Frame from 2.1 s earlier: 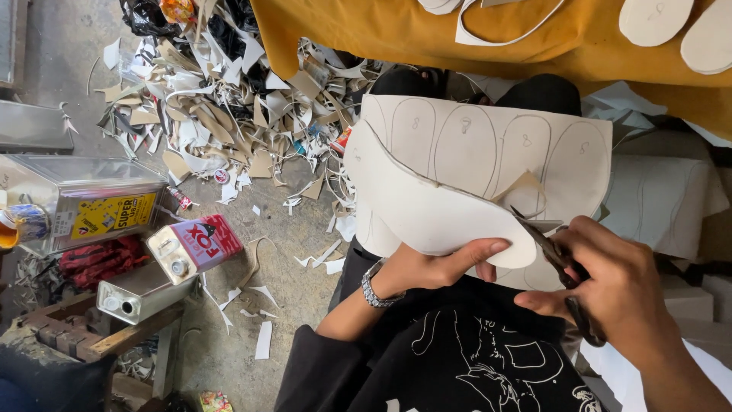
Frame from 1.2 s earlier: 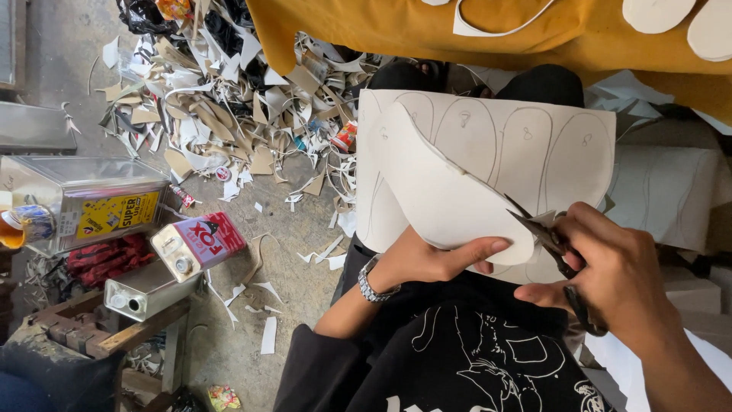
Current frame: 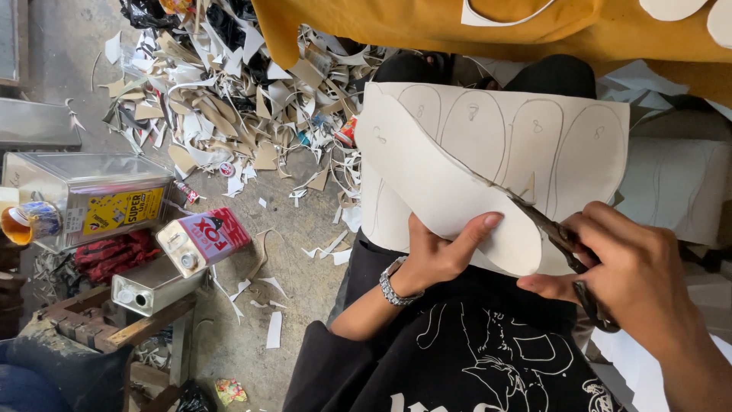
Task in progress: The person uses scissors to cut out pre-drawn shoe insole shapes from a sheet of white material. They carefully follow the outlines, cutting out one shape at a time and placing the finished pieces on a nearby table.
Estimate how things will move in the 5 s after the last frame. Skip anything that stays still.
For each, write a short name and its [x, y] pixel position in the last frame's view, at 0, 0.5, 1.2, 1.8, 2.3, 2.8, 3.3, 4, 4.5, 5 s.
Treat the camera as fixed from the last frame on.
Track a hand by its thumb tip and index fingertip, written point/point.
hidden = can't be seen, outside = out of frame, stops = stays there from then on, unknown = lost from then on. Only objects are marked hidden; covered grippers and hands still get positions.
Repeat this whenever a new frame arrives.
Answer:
black-handled metal scissors: [566, 246] [569, 241] [560, 240] [556, 240] [553, 235] [561, 239] [558, 237] [560, 229] [561, 222] [566, 226]
white cut-out insole: [446, 189] [459, 188] [450, 196] [464, 199] [472, 202] [491, 199] [501, 193] [507, 191] [516, 193] [517, 191]
thin curled white offcut strip: hidden hidden [525, 191] [524, 187] [531, 181] [538, 189] [542, 181] [542, 165] stops
left hand: [493, 222]/[488, 215] [503, 230]/[495, 221] [484, 209]/[474, 241] [498, 217]/[486, 245] [507, 223]/[500, 245] [486, 201]/[487, 217] [502, 202]/[506, 221] [514, 204]/[516, 217] [522, 206]/[522, 229] [526, 209]/[531, 211]
right hand: [517, 281]/[570, 246] [522, 282]/[578, 244] [512, 287]/[566, 237] [512, 280]/[573, 234] [512, 274]/[577, 238] [521, 271]/[586, 245] [515, 270]/[583, 247] [518, 260]/[589, 234] [519, 253]/[595, 231] [521, 262]/[590, 226]

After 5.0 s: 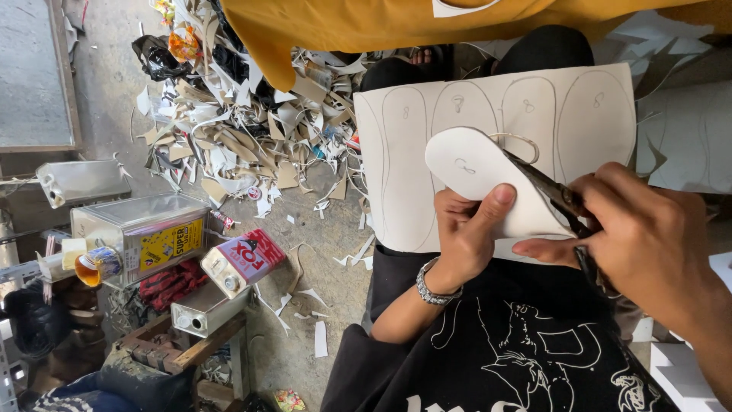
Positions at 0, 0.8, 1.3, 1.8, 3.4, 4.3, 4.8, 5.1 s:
black-handled metal scissors: [568, 204] [605, 207] [510, 144] [508, 169] [523, 178] stops
white cut-out insole: [498, 179] [491, 167] [481, 185] [491, 212] [490, 195] stops
left hand: [507, 195]/[515, 196] [490, 182]/[499, 193] [486, 201]/[494, 190] [488, 195]/[505, 177] [486, 188]/[498, 180] [494, 182]/[508, 177] [498, 183]/[510, 178] [493, 187]/[503, 183]
right hand: [519, 247]/[588, 201] [546, 241]/[595, 215] [489, 145]/[499, 158] [502, 180]/[530, 161] outside unknown

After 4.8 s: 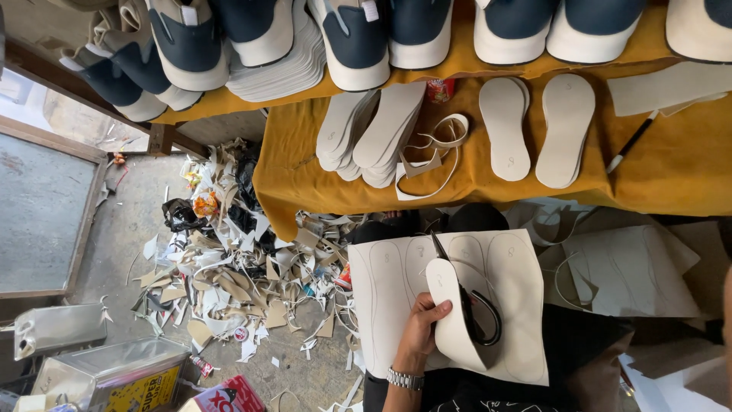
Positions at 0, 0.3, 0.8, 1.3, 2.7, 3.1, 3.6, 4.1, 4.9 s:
black-handled metal scissors: [467, 298] [467, 298] [467, 322] [508, 297] [590, 277] [549, 299] [548, 293] [547, 289] [534, 285]
white cut-out insole: [451, 314] [448, 315] [443, 320] [443, 311] [484, 154] [494, 123] [487, 114] [499, 149] [499, 149]
white sheet with drawn insole outlines: [417, 288] [417, 288] [417, 288] [417, 288] [417, 288] [417, 288] [417, 288] [417, 288] [441, 305]
thin curled white offcut strip: hidden hidden [450, 311] [450, 311] [450, 311] [450, 311] [450, 311] [450, 311] [309, 317]
left hand: [451, 305]/[460, 300] [447, 308]/[455, 305] [445, 325]/[449, 324] [445, 308]/[448, 314] [485, 160]/[471, 142] [488, 119]/[472, 87] [501, 122]/[487, 106] [503, 171]/[493, 144] [318, 320]/[314, 314]

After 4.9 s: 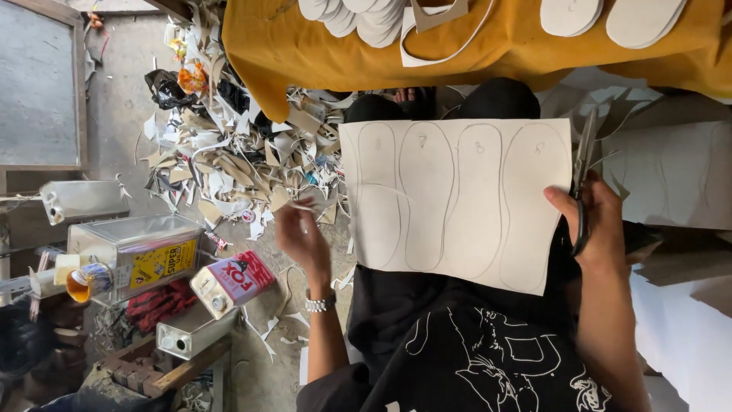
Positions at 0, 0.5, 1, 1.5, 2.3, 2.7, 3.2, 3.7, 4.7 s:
black-handled metal scissors: [579, 189] [636, 155] [705, 209] [582, 322] [573, 304] [583, 286] [586, 286] [586, 297] [603, 268]
white sheet with drawn insole outlines: [455, 200] [475, 183] [486, 172] [489, 174] [488, 177] [487, 192] [483, 197] [472, 205] [483, 207]
left hand: [315, 210]/[310, 204] [471, 301]/[480, 289] [520, 240]/[545, 270] [560, 247]/[559, 283] [571, 246]/[565, 282] [569, 259]/[555, 292] [568, 268]/[552, 292] [526, 286]/[559, 273] [562, 290]/[575, 288]
right hand: [551, 196]/[560, 180] [592, 168]/[618, 148] [666, 217]/[676, 189] [560, 343]/[562, 321] [551, 310]/[552, 309] [552, 293]/[554, 299] [564, 285]/[567, 307] [575, 305]/[562, 318] [606, 270]/[598, 311]

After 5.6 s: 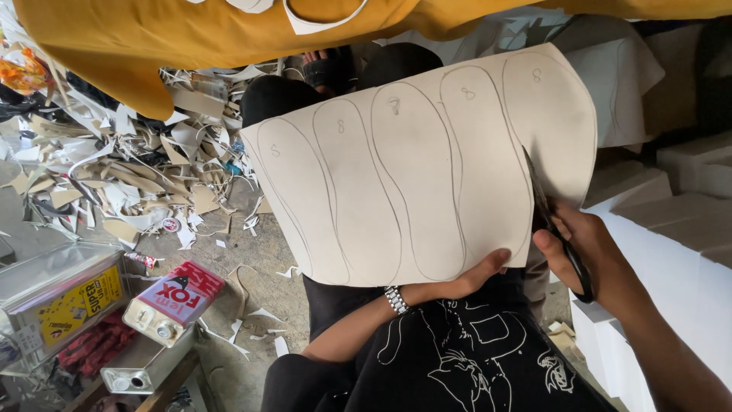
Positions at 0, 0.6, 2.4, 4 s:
black-handled metal scissors: [547, 214] [549, 206] [545, 183] [547, 130]
left hand: [505, 262]/[502, 262] [496, 280]/[501, 264] [513, 271]/[511, 265] [502, 275]/[521, 262]
right hand: [539, 237]/[535, 229] [533, 222]/[539, 222] [526, 188]/[526, 202] [521, 135]/[541, 167]

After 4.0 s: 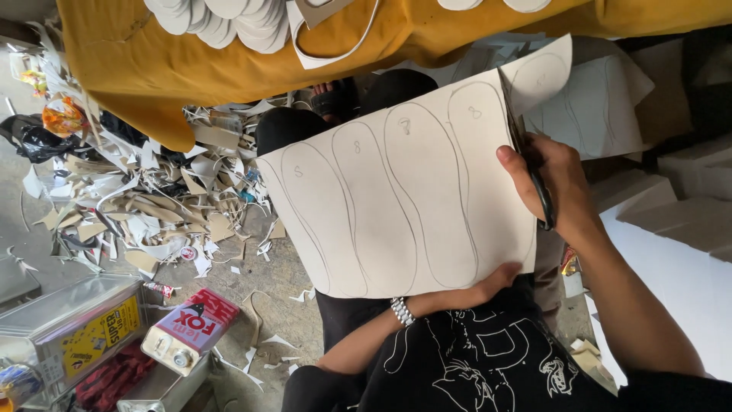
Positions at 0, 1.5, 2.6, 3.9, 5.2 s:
black-handled metal scissors: [523, 143] [661, 209] [433, 257] [446, 256] [454, 257]
white sheet with drawn insole outlines: [406, 192] [387, 208] stops
white rough-cut piece with one insole outline: [538, 78] [560, 113] [326, 257] [342, 257] [373, 267]
left hand: [496, 282]/[513, 269] [546, 97]/[552, 98] [342, 256]/[343, 265] [368, 261]/[364, 269] [393, 278]/[386, 270]
right hand: [499, 148]/[521, 176] [612, 230]/[602, 199] [413, 305]/[418, 256] [415, 287]/[440, 250] [422, 295]/[450, 254]

